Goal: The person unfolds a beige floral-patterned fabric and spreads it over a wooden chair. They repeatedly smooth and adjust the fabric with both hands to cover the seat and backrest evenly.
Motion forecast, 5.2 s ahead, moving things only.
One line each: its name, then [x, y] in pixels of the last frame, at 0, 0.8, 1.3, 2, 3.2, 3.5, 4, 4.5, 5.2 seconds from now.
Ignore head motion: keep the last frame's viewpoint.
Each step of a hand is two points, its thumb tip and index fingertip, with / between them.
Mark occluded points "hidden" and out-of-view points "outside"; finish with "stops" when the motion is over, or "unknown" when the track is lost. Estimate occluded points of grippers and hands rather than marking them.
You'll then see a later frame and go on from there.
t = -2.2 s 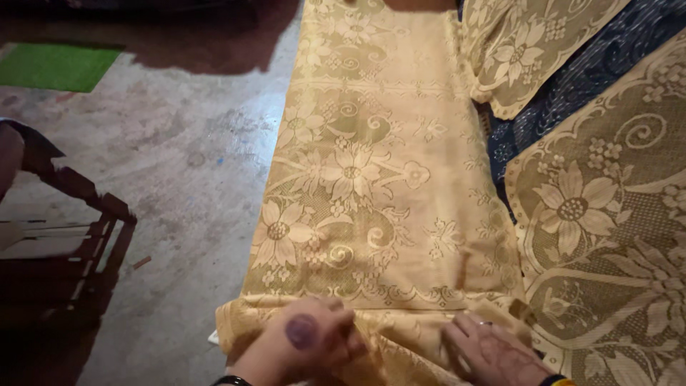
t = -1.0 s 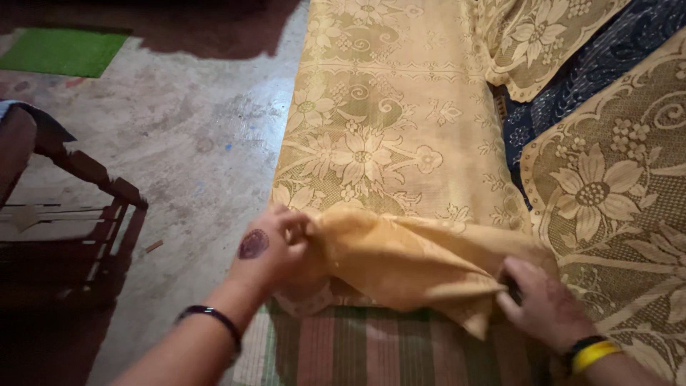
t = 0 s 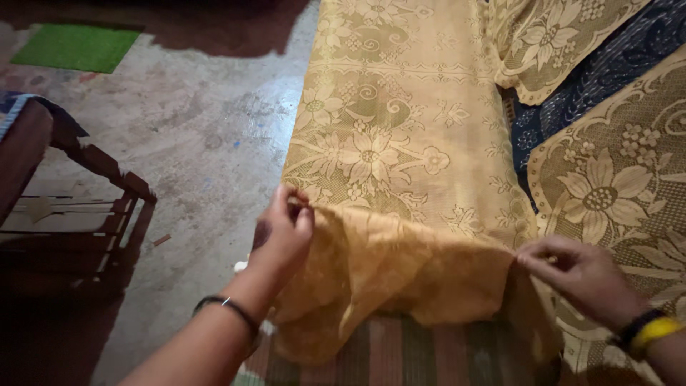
long beige floral lace cloth: [403, 161] [405, 151] [401, 153] [401, 144] [389, 166] [388, 168] [393, 167] [391, 175] [389, 191]
left hand: [305, 212]/[301, 204] [278, 223]/[274, 220] [296, 233]/[296, 220] [302, 232]/[296, 216] [272, 353]/[277, 345] outside/[249, 356] [264, 309]/[233, 339] [221, 327]/[227, 330] [205, 354]/[197, 354]
right hand: [523, 261]/[524, 263] [496, 293]/[479, 272] [478, 303]/[468, 284] [488, 282]/[485, 269] [538, 369]/[526, 347] [518, 370]/[505, 362] outside/[494, 338] outside outside/[525, 364]

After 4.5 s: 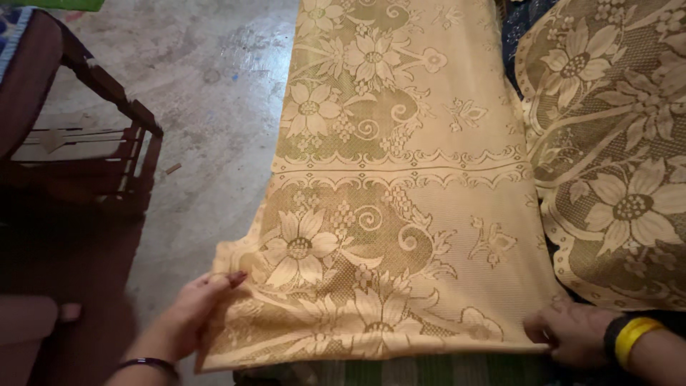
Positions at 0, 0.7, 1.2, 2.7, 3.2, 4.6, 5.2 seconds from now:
long beige floral lace cloth: [402, 120] [401, 135] [404, 135] [390, 87] [381, 48] [395, 38] [404, 32]
left hand: [235, 277]/[240, 281] [221, 303]/[213, 304] [204, 334]/[209, 338] [362, 222]/[337, 161] [377, 226]/[393, 192] [384, 104]/[368, 68] [382, 44]/[360, 14]
right hand: [557, 352]/[548, 344] [543, 348]/[538, 307] [584, 349]/[570, 332] [427, 199]/[421, 162] [457, 241]/[437, 234] [419, 66]/[446, 44] [429, 88]/[451, 61]

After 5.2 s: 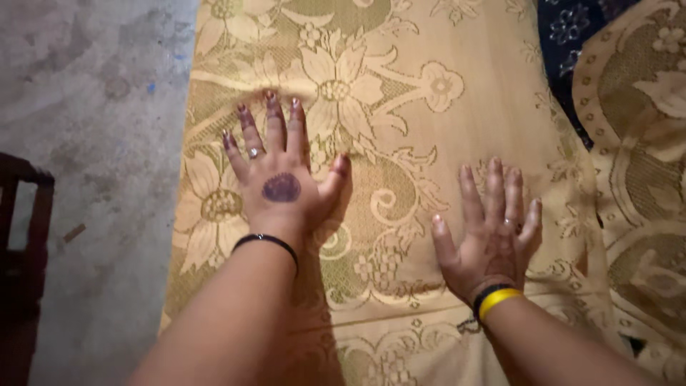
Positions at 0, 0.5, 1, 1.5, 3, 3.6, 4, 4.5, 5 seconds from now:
long beige floral lace cloth: [381, 123] [404, 128] [386, 106] [379, 124] [425, 175] [467, 169] [463, 160] [504, 147] [512, 152]
left hand: [344, 155]/[293, 96] [360, 179]/[317, 119] [365, 146]/[320, 90] [386, 153]/[370, 76] [525, 127]/[558, 82] [514, 145]/[547, 103] [526, 140]/[558, 99] [541, 145]/[581, 101] [555, 141]/[596, 97]
right hand: [438, 219]/[468, 165] [455, 242]/[488, 188] [424, 144]/[495, 139] [421, 152]/[491, 141] [517, 165]/[595, 162] [519, 176]/[588, 173] [535, 177]/[597, 174] [562, 187]/[609, 185] [571, 196]/[632, 214]

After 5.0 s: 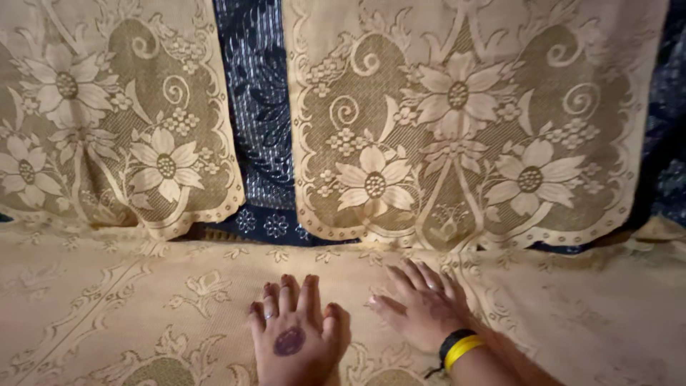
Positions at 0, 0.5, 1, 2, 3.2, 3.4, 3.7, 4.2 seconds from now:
long beige floral lace cloth: [327, 338] [381, 326] [402, 274] [390, 273] [408, 301] [410, 312] [402, 345] [378, 362]
left hand: [331, 309]/[306, 270] [358, 297]/[337, 278] [475, 226]/[466, 230] [472, 233]/[454, 201] [578, 317]/[504, 256] [592, 380]/[511, 296] outside/[479, 304] outside/[450, 321]
right hand: [375, 304]/[394, 266] [616, 315]/[637, 280] [646, 251]/[660, 241] outside outside outside outside [565, 376]/[576, 306]

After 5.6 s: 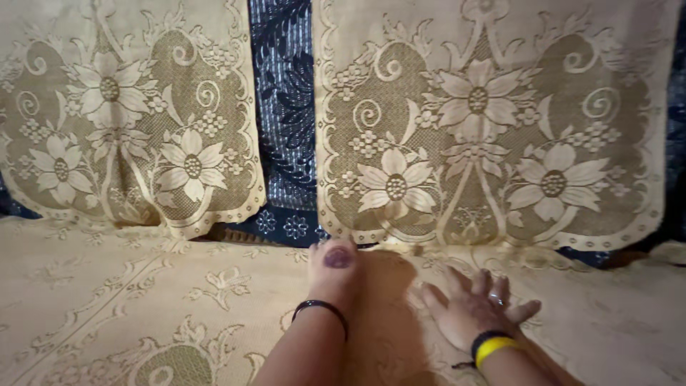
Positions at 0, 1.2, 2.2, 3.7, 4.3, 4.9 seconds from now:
long beige floral lace cloth: [322, 327] [333, 327] [300, 290] [220, 278] [171, 285] [146, 290]
left hand: [362, 256]/[346, 240] [360, 243]/[330, 231] [231, 236]/[207, 229] [122, 247]/[105, 228] [149, 245]/[146, 228] [133, 242]/[139, 229]
right hand: [423, 293]/[451, 266] [421, 283]/[445, 262] [388, 270]/[400, 247] [309, 262]/[316, 230] [147, 254]/[165, 250] [119, 236]/[146, 225]

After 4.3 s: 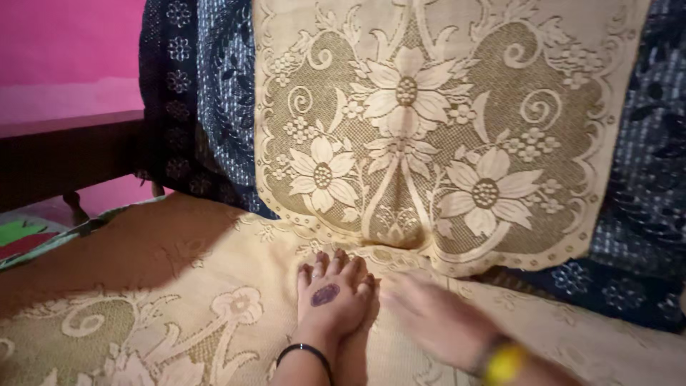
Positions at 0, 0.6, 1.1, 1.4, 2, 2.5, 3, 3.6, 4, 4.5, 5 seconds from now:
long beige floral lace cloth: [397, 338] [356, 330] [338, 299] [348, 301] [343, 295] [342, 334] outside [335, 359] [320, 356] [329, 358] [318, 373]
left hand: [370, 281]/[356, 256] [345, 271]/[344, 254] [289, 252]/[289, 222] [299, 255]/[297, 222] [301, 261]/[298, 235] [300, 257]/[296, 229] [285, 252]/[281, 221] [189, 266]/[177, 231] [216, 270]/[215, 232] [189, 251]/[186, 215] [149, 248]/[127, 205]
right hand: [389, 300]/[390, 292] [342, 264]/[354, 252] [319, 270]/[342, 239] [311, 273]/[331, 270] [309, 282]/[323, 254] [305, 271]/[316, 254] [291, 278]/[311, 249] [296, 331]/[328, 292] [281, 334]/[319, 294] [278, 324]/[315, 286] [274, 323]/[309, 285]

